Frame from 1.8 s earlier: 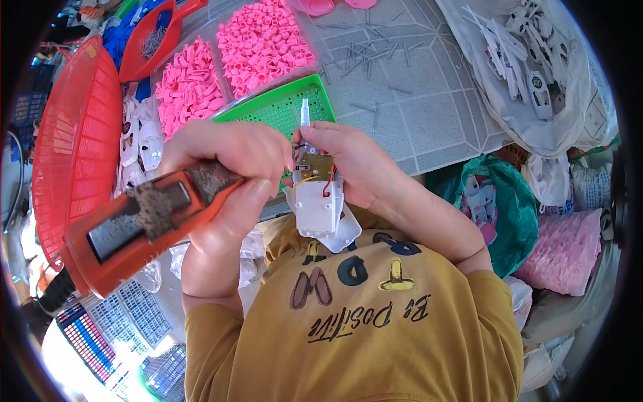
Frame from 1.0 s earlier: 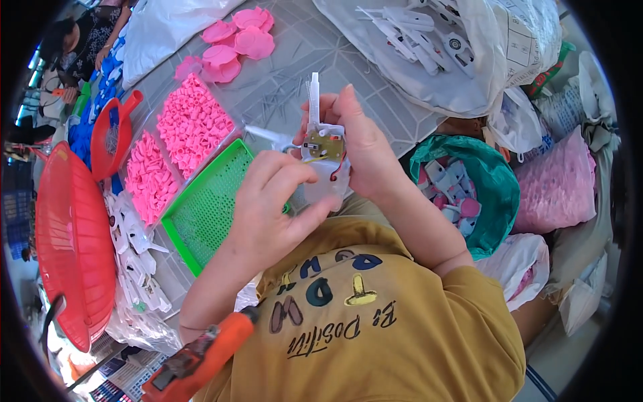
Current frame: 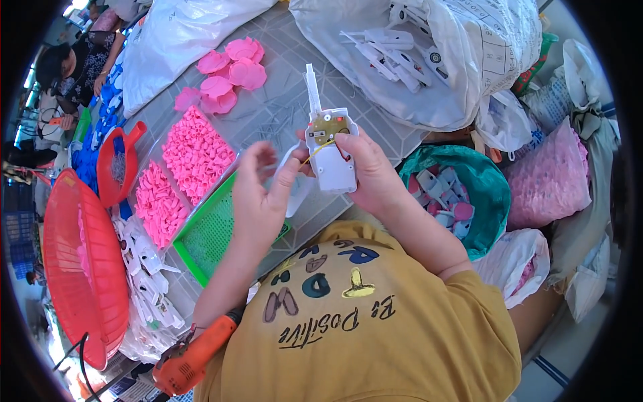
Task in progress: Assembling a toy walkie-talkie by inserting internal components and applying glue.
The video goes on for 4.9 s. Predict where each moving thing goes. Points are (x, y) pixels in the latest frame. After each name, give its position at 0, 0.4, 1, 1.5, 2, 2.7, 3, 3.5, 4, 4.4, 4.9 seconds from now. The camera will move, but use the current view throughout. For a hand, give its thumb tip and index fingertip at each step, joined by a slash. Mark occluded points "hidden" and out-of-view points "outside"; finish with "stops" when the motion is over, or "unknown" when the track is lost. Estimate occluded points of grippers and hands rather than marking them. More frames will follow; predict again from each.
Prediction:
white walkie-talkie back shell with circuit board: (332, 147) (317, 149) (295, 147) (313, 179) (306, 174) (302, 173) (306, 172) (302, 177) (292, 193) stops
white walkie-talkie front shell with speaker: (294, 186) (265, 165) (303, 189) (322, 218) (316, 217) (320, 215) (322, 215) (315, 221) (301, 231) (304, 234) (307, 231)
left hand: (293, 164)/(268, 146) (252, 164)/(251, 151) (290, 213)/(300, 199) (236, 135)/(235, 125) (213, 96)/(216, 84) (187, 146)/(183, 146) (194, 155)/(188, 151) (185, 153)/(182, 148) (265, 161)/(276, 153) (268, 165)/(277, 154) (272, 164)/(280, 154)
right hand: (339, 133)/(317, 119) (314, 150)/(301, 127) (297, 147)/(279, 137) (315, 178)/(295, 164) (308, 185)/(291, 162) (305, 180)/(287, 162) (309, 181)/(292, 162) (302, 189)/(288, 161) (286, 194)/(272, 170) (286, 202)/(272, 177) (289, 200)/(274, 174)

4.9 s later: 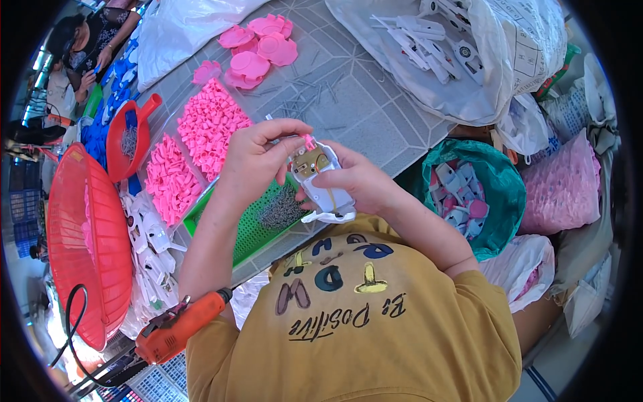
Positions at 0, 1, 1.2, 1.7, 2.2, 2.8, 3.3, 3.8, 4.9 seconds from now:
white walkie-talkie back shell with circuit board: (321, 175) (326, 162) (330, 158) (330, 159) (320, 162) (326, 163) (326, 166) stops
white walkie-talkie front shell with speaker: (331, 215) (335, 206) (338, 203) (338, 201) (330, 208) (332, 208) (332, 213) (329, 215) (323, 217)
pink plastic knob: (309, 142) (325, 122) (331, 118) (330, 118) (317, 119) (323, 120) (324, 122) (324, 123) (328, 130)
pink plastic side button: hidden hidden hidden hidden (258, 177) (297, 171) (297, 169) (298, 163) (301, 165)
left hand: (299, 142)/(307, 132) (177, 192)/(169, 191) (171, 178)/(163, 173) (173, 177)/(173, 168) (241, 178)/(249, 166) (283, 173)/(290, 156) (283, 168)/(290, 150) (291, 162)/(294, 145) (291, 162)/(297, 149)
right hand: (315, 181)/(299, 152) (327, 167)/(306, 138) (331, 162)/(312, 133) (331, 161)/(312, 136) (320, 161)/(298, 138) (321, 165)/(301, 144) (322, 167)/(306, 139) (323, 166)/(308, 137) (320, 175)/(312, 136)

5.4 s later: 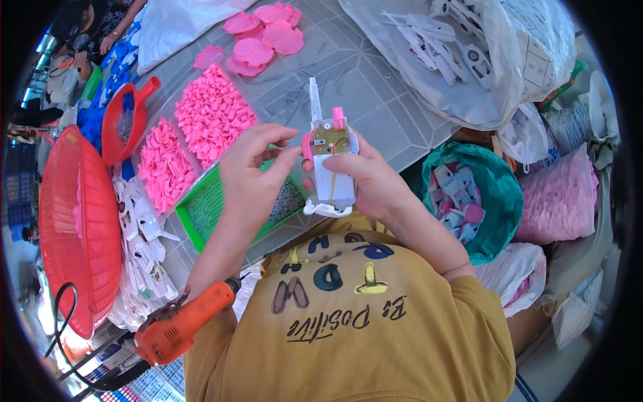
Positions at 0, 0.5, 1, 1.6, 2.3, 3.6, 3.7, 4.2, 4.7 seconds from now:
white walkie-talkie back shell with circuit board: (333, 163) (339, 129) (332, 135) (323, 133) (321, 133) (330, 134) (335, 136) (332, 145) (340, 148)
white walkie-talkie front shell with speaker: (329, 209) (304, 155) (301, 148) (302, 148) (302, 146) (308, 147) (317, 146) (323, 145) (339, 150)
pink plastic knob: (339, 117) (355, 91) (334, 97) (320, 99) (315, 102) (324, 106) (328, 109) (332, 120) (373, 119)
pink plastic side button: (306, 146) (322, 109) (317, 120) (308, 123) hidden hidden hidden hidden (323, 129)
left hand: (294, 152)/(293, 136) (328, 185)/(292, 123) (311, 164)/(295, 126) (306, 163)/(299, 129) (306, 161)/(296, 127) (310, 167)/(303, 130) (316, 168)/(307, 129) (328, 174)/(310, 130) (332, 171)/(311, 129)
right hand: (327, 158)/(315, 131) (329, 124)/(335, 100) (324, 129)/(325, 106) (317, 135)/(317, 110) (316, 138)/(317, 114) (323, 132)/(322, 115) (326, 133)/(329, 116) (336, 142)/(328, 117) (358, 119)/(340, 110)

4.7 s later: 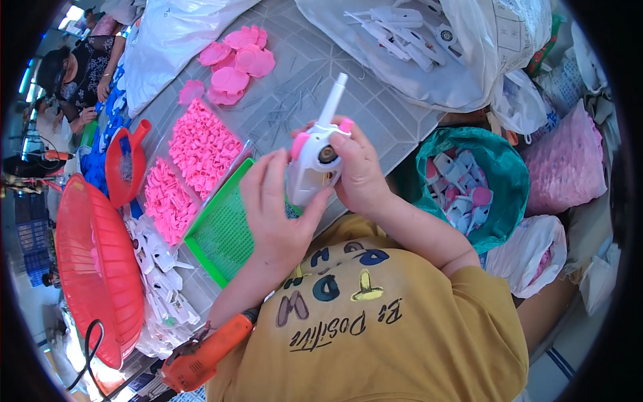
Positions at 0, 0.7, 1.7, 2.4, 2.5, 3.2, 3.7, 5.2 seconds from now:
white walkie-talkie back shell with circuit board: (318, 161) (326, 159) (328, 152) (327, 158) stops
white walkie-talkie front shell with speaker: (316, 164) (329, 168) (331, 161) (329, 167) stops
pink plastic knob: (346, 126) (364, 129) (358, 149) (347, 154) (345, 155) (346, 150) (350, 138) (347, 151)
pink plastic side button: (298, 146) (317, 156) (304, 151) (302, 159) (301, 160) (299, 167) (309, 166) (304, 167)
left hand: (315, 185)/(283, 150) (319, 197)/(297, 177) (310, 172)/(301, 156) (311, 173)/(302, 156) (310, 173)/(299, 157) (320, 172)/(301, 153) (319, 172)/(305, 147) (311, 185)/(303, 169)
right hand: (329, 129)/(313, 123) (337, 159)/(321, 129) (330, 183)/(318, 132) (318, 192)/(311, 141) (313, 191)/(308, 142) (316, 174)/(311, 147) (337, 153)/(317, 140) (328, 190)/(312, 145)

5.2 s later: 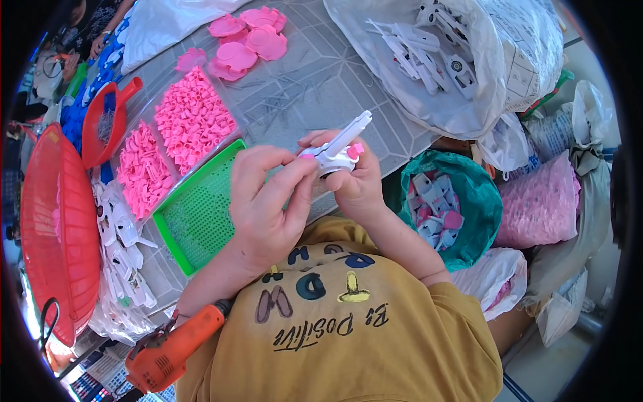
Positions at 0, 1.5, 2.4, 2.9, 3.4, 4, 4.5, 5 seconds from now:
white walkie-talkie back shell with circuit board: (333, 158) (325, 170) (344, 162) (344, 170) (352, 184) (350, 188) (342, 183) (341, 180)
white walkie-talkie front shell with speaker: (334, 167) (325, 174) (345, 172) (345, 179) (353, 195) (351, 199) (345, 192) (345, 186)
pink plastic knob: (355, 151) (348, 138) (377, 145) (379, 156) (387, 170) (385, 178) (374, 163) (372, 149)
pink plastic side button: (307, 158) (306, 154) (325, 148) (324, 153) (335, 181) (332, 183) (323, 167) (321, 168)
left hand: (310, 178)/(309, 160) (313, 166)/(303, 147) (316, 176)/(312, 154) (309, 184)/(313, 164) (322, 190)/(321, 176) (323, 192)/(322, 180) (314, 175)/(304, 173) (324, 180)/(314, 162)
right hand: (331, 186)/(317, 138) (336, 133)/(317, 138) (380, 156)/(326, 125) (379, 175)/(324, 133) (402, 200)/(330, 167) (410, 202)/(328, 176) (385, 178)/(316, 153) (388, 153)/(317, 149)

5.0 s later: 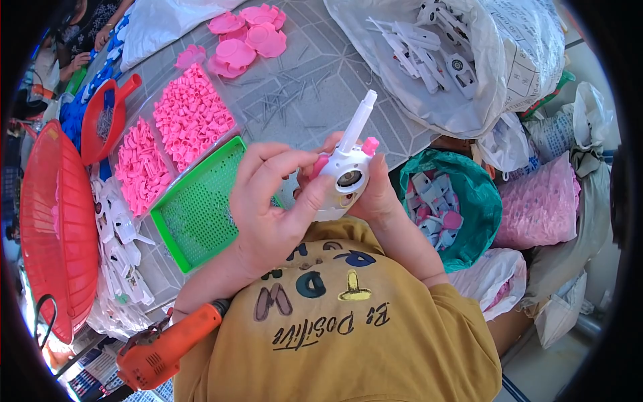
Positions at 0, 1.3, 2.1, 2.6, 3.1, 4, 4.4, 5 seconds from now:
white walkie-talkie back shell with circuit board: (339, 178) (332, 157) (329, 152) (334, 156) (329, 151) stops
white walkie-talkie front shell with speaker: (343, 184) (331, 155) (321, 152) (308, 165) (326, 183) (331, 182) stops
pink plastic knob: (370, 147) (362, 121) (349, 122) (347, 123) (350, 123) stops
pink plastic side button: (318, 166) (315, 125) (315, 123) hidden hidden hidden hidden hidden
left hand: (321, 178)/(311, 160) (332, 189)/(309, 134) (325, 184)/(305, 134) (299, 194)/(303, 130) (313, 203)/(322, 148) (317, 202)/(325, 147) stops
right hand: (386, 151)/(314, 146) (373, 120)/(322, 112) (368, 118)/(322, 111) (363, 114)/(319, 117) (357, 124)/(319, 118) (359, 121)/(322, 123) (358, 123)/(323, 123) (363, 120)/(322, 125)

